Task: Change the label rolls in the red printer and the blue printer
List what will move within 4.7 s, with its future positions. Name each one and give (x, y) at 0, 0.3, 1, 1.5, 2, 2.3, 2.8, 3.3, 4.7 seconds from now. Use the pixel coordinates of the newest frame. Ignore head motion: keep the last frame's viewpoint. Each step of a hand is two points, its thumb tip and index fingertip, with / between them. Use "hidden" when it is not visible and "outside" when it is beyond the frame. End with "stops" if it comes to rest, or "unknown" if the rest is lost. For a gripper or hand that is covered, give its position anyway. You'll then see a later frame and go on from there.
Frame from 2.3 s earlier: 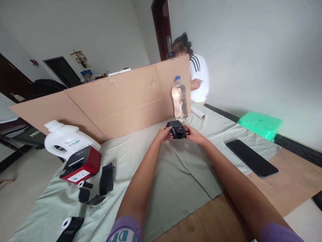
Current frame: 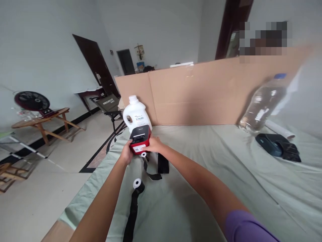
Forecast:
red label printer with black lid: (140, 139) (153, 129) (210, 162) stops
left hand: (133, 139)/(136, 138) (146, 131)/(148, 126) (210, 173)/(194, 152) (210, 176)/(194, 154) (201, 171)/(192, 154) (201, 171)/(193, 154) (201, 171)/(199, 168) (197, 165)/(198, 170) (196, 166)/(196, 157)
right hand: (140, 150)/(142, 134) (155, 142)/(161, 120) (214, 181)/(220, 154) (214, 182)/(221, 155) (213, 181)/(225, 154) (213, 182)/(224, 155) (213, 182)/(223, 155) (212, 182)/(223, 155) (212, 155)/(211, 156)

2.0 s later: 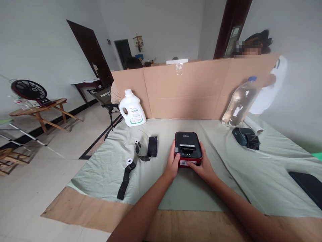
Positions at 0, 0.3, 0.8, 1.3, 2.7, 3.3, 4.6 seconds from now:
black label roll with crumpled tail: hidden hidden hidden hidden (182, 146) (184, 147) (109, 147)
left hand: (178, 152)/(174, 140) (178, 152)/(175, 141) (178, 152)/(178, 151) (175, 148)/(176, 152) (176, 149)/(176, 143) (176, 149)/(176, 143) unknown
right hand: (187, 161)/(200, 141) (187, 161)/(199, 141) (187, 161)/(198, 142) (187, 161)/(198, 142) (187, 140)/(188, 142) (184, 145)/(181, 146) (115, 145)/(114, 142)

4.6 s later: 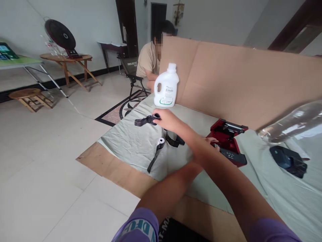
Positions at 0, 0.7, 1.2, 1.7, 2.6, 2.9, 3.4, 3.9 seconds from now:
red label printer with black lid: hidden (226, 148) (232, 147) (236, 152) (241, 153) (241, 152) (239, 152) (235, 150)
black label roll with long tail: (159, 146) (160, 145) (188, 135) (220, 145) (221, 150) (231, 152) (231, 154) (233, 150)
black label roll with crumpled tail: (148, 120) (148, 130) stops
right hand: (155, 121)/(153, 117) (164, 140)/(158, 139) (198, 135)/(194, 123) (231, 140)/(223, 135) (223, 144)/(217, 141) (245, 135)/(246, 139) (245, 147)/(244, 144) (240, 151)/(239, 141)

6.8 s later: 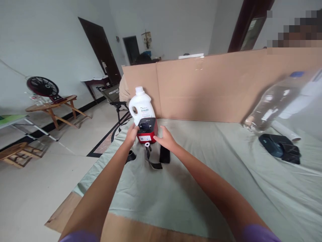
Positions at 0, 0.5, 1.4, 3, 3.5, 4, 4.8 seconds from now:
blue label printer: (278, 147) (278, 146) (204, 157) stops
left hand: (139, 126)/(138, 124) (229, 203)/(232, 188) (245, 234)/(247, 211) (192, 162)/(194, 152) unknown
right hand: (155, 137)/(159, 127) (277, 138)/(289, 135) (195, 154)/(205, 147) (217, 145)/(215, 139) (217, 145)/(213, 140) (216, 145)/(213, 139) (219, 143)/(215, 141)

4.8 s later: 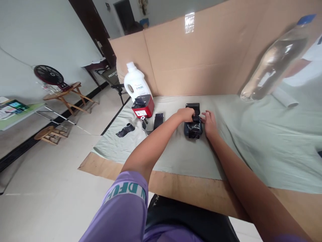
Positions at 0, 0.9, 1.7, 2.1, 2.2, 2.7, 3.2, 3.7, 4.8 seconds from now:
blue label printer: (193, 125) (193, 123) (193, 123) (194, 124) (194, 123) (194, 123) (194, 123) (193, 123) (214, 111)
black label roll with white core: (193, 126) (129, 137) stops
wide black label roll: (158, 120) (158, 120) (166, 123) (191, 126) (191, 126) (190, 125) (193, 128) (196, 129) (213, 114)
left hand: (192, 120)/(195, 117) (127, 138)/(125, 131) (174, 114)/(167, 111) (200, 117)/(191, 115) (200, 116)/(193, 113) (201, 116)/(194, 115) (183, 136)/(191, 124) (188, 133)/(195, 130) (213, 123)/(205, 105)
right hand: (207, 111)/(205, 111) (209, 111)/(207, 112) (207, 112)/(205, 112) (207, 112)/(205, 111) (208, 112)/(205, 111) (208, 112)/(206, 112) (207, 109)/(204, 109) (195, 117)/(194, 115) (216, 119)/(218, 105)

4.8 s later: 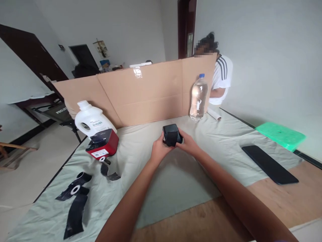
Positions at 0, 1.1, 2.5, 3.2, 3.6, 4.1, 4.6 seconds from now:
blue label printer: (172, 135) hidden (209, 128) stops
red label printer with black lid: (103, 145) (103, 145) (125, 133) (158, 149) stops
wide black label roll: (172, 138) hidden (209, 121) stops
left hand: (175, 146)/(164, 131) (206, 142)/(202, 133) (121, 143)/(114, 131) (153, 161)/(145, 147) (151, 163)/(149, 154) stops

